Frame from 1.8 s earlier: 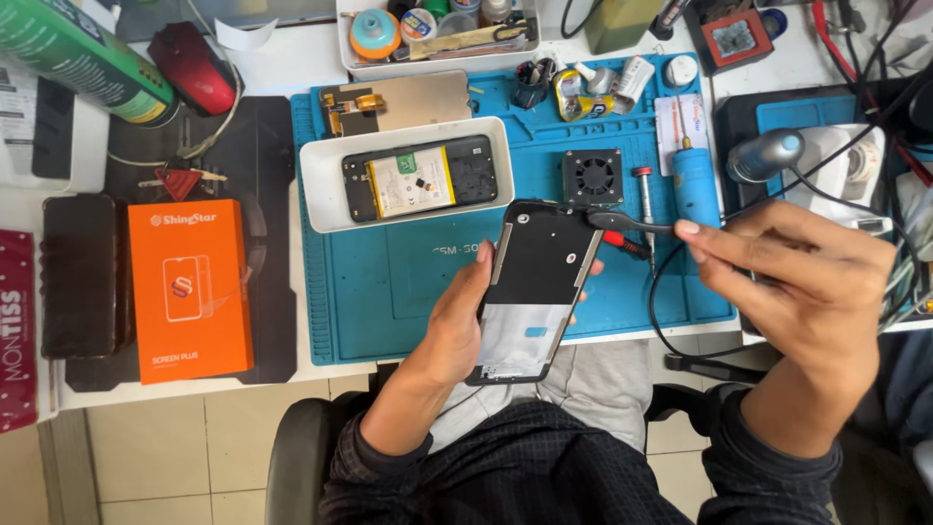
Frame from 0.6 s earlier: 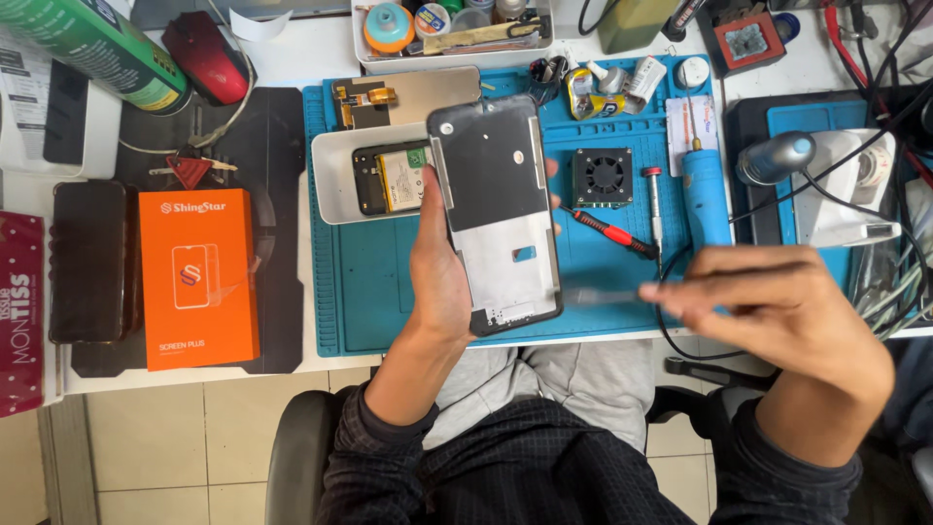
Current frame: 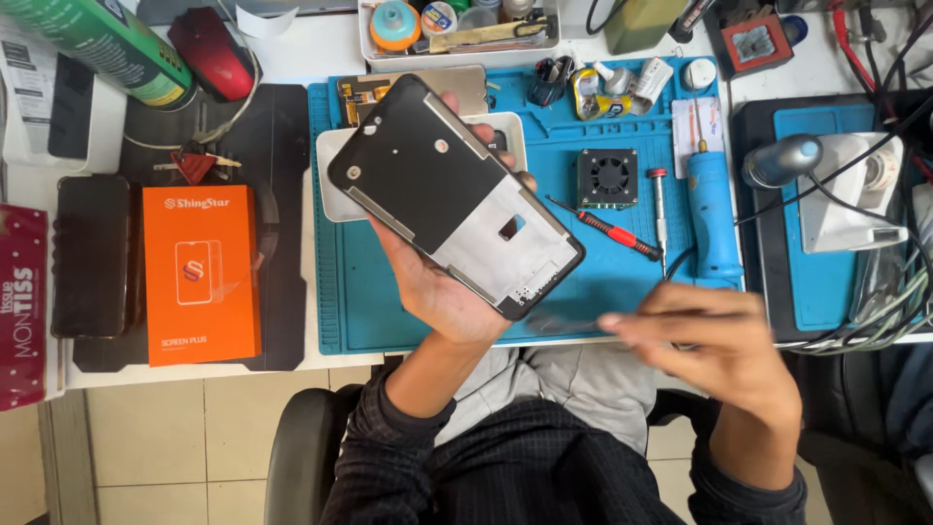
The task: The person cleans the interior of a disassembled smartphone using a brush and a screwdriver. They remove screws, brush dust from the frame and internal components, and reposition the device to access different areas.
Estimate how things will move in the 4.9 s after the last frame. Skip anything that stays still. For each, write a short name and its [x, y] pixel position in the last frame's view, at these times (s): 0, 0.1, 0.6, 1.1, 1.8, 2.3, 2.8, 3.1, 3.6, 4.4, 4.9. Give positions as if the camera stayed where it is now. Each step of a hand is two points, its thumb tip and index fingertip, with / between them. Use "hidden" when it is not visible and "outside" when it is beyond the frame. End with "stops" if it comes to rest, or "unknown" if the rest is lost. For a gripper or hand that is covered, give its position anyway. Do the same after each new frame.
black and silver phone frame: [455, 198] [449, 194] [450, 195] [449, 201] [522, 181] [597, 251] [588, 270] [583, 280] [590, 288] [583, 250] [545, 200]
dark gray cleaning brush: [592, 325] [624, 268] [615, 282] [611, 306] [570, 305] [606, 282] [651, 203] [645, 211] [641, 201] [624, 207] [577, 232]
left hand: [362, 210]/[432, 121] [356, 223]/[422, 129] [354, 239]/[406, 130] [355, 242]/[402, 131] [442, 158]/[553, 119] [543, 191]/[634, 192] [554, 207]/[634, 230] [555, 214]/[634, 238] [550, 219]/[640, 233] [524, 189]/[618, 208] [479, 176]/[567, 141]
right hand: [640, 330]/[631, 307] [639, 309]/[635, 296] [641, 305]/[638, 278] [636, 310]/[631, 301] [618, 326]/[590, 298] [677, 273]/[622, 251] [703, 263]/[649, 251] [708, 243]/[669, 225] [687, 230]/[658, 215] [695, 241]/[661, 211] [624, 295]/[596, 238]

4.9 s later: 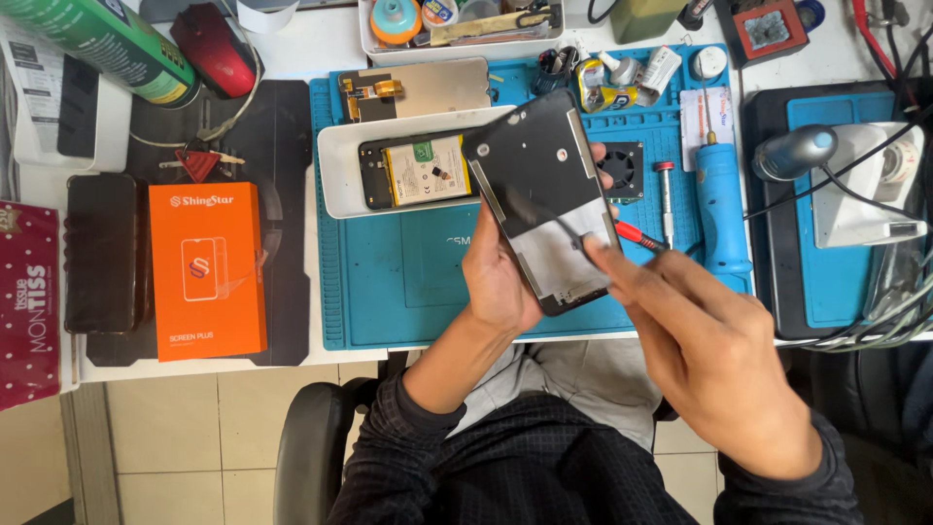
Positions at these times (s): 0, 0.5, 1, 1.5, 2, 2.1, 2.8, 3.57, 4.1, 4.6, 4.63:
black and silver phone frame: [544, 204] [531, 207] [513, 205] [483, 201] [459, 197] [462, 194] [470, 197] [562, 260] stops
dark gray cleaning brush: [574, 236] [558, 235] [532, 260] [532, 299] [637, 266] [599, 302] [643, 241] [679, 182] [693, 196] [670, 187] [670, 187]
left hand: [477, 181]/[565, 145] [465, 197]/[549, 150] [437, 205]/[511, 137] [389, 211]/[471, 126] [362, 209]/[437, 124] [364, 208]/[436, 122] [371, 207]/[449, 131] [488, 238]/[533, 214] [499, 248]/[531, 216] [490, 236]/[547, 216] [490, 234]/[545, 215]
right hand: [622, 300]/[592, 242] [616, 302]/[587, 245] [616, 339]/[568, 280] [606, 362]/[559, 306] [663, 304]/[648, 273] [657, 313]/[635, 292] [672, 267]/[663, 245] [728, 195]/[707, 187] [719, 197]/[719, 183] [700, 206]/[704, 180] [700, 208]/[705, 182]

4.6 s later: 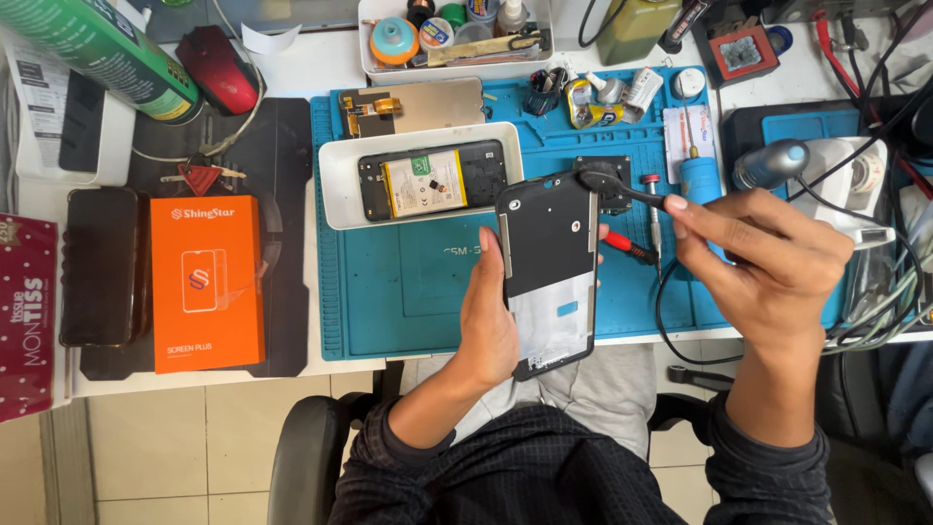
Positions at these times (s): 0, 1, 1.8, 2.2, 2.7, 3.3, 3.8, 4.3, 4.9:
black and silver phone frame: [550, 276] [520, 237] [421, 203] [411, 205] [405, 220] [399, 225] [402, 229] [430, 221] [490, 214]
dark gray cleaning brush: [652, 198] [635, 253] [600, 266] [598, 286] [593, 281] [573, 313] [622, 272] [614, 255] [611, 218]
left hand: [483, 247]/[535, 228] [447, 192]/[533, 168] [323, 222]/[372, 132] [307, 248]/[374, 143] [298, 273]/[358, 152] [292, 284]/[334, 159] [295, 271]/[346, 155] [332, 243]/[392, 144] [400, 205]/[476, 147]
right hand: [681, 218]/[684, 193] [684, 285]/[675, 257] [626, 303]/[617, 279] [621, 317]/[611, 298] [617, 300]/[619, 277] [603, 326]/[596, 306] [632, 267]/[634, 258] [636, 271]/[639, 248] [645, 238]/[645, 217]

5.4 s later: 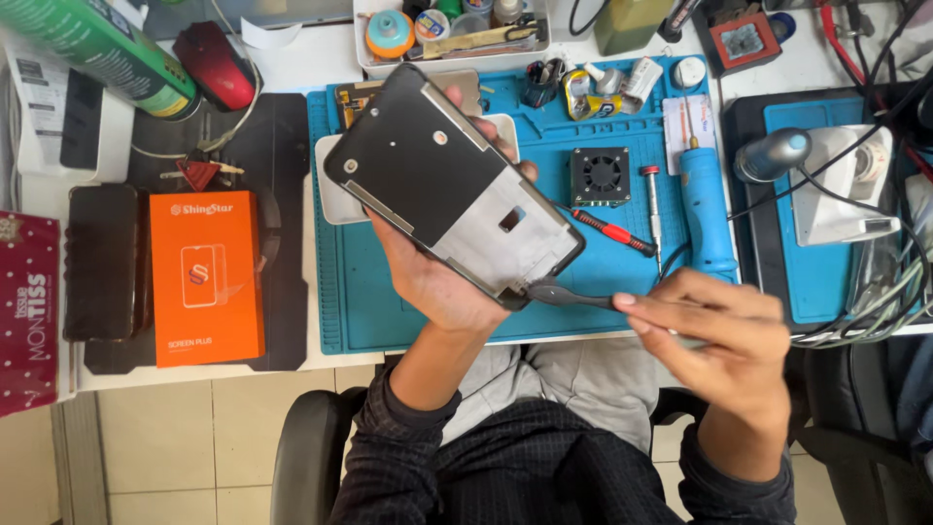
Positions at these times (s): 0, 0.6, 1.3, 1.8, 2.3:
black and silver phone frame: [453, 187] [442, 205] [592, 282] [594, 284] [581, 273]
dark gray cleaning brush: [598, 300] [577, 332] [584, 282] [635, 225] [738, 205]
left hand: [362, 199]/[444, 120] [347, 236]/[436, 140] [539, 227]/[632, 220] [534, 235]/[615, 232] [522, 220]/[619, 211]
right hand: [634, 313]/[632, 286] [621, 348]/[608, 315] [651, 304]/[616, 271] [670, 259]/[655, 229] [753, 244]/[767, 209]

